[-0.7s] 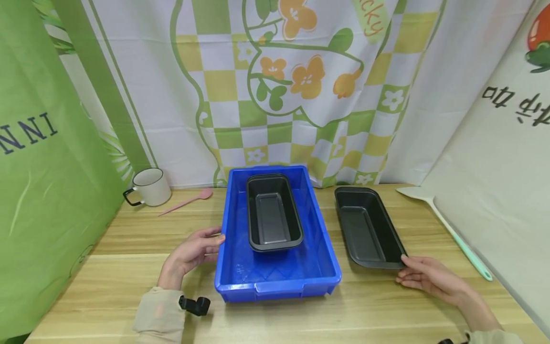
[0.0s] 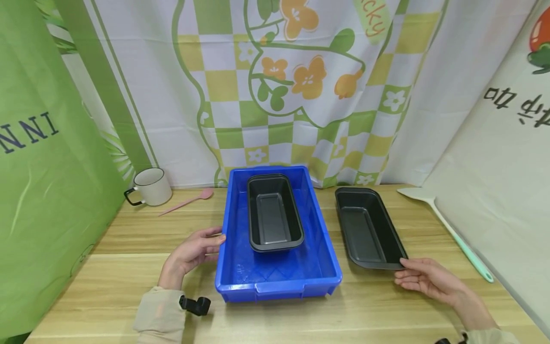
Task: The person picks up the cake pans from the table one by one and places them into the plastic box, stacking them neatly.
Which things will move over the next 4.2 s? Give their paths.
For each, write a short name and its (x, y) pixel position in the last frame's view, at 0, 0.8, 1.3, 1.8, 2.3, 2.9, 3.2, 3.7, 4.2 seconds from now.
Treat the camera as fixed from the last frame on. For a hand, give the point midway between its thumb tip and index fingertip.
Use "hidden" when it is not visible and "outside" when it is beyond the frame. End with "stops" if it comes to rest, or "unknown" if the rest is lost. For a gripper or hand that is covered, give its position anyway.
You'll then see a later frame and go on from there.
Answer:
black rectangular cake pan: (370, 228) (372, 225) (370, 210) (362, 193) (338, 178) (310, 183) (292, 194) (277, 205) (276, 205)
right hand: (402, 263) (401, 257) (395, 246) (383, 230) (363, 218) (336, 218) (317, 223) (300, 229) (299, 230)

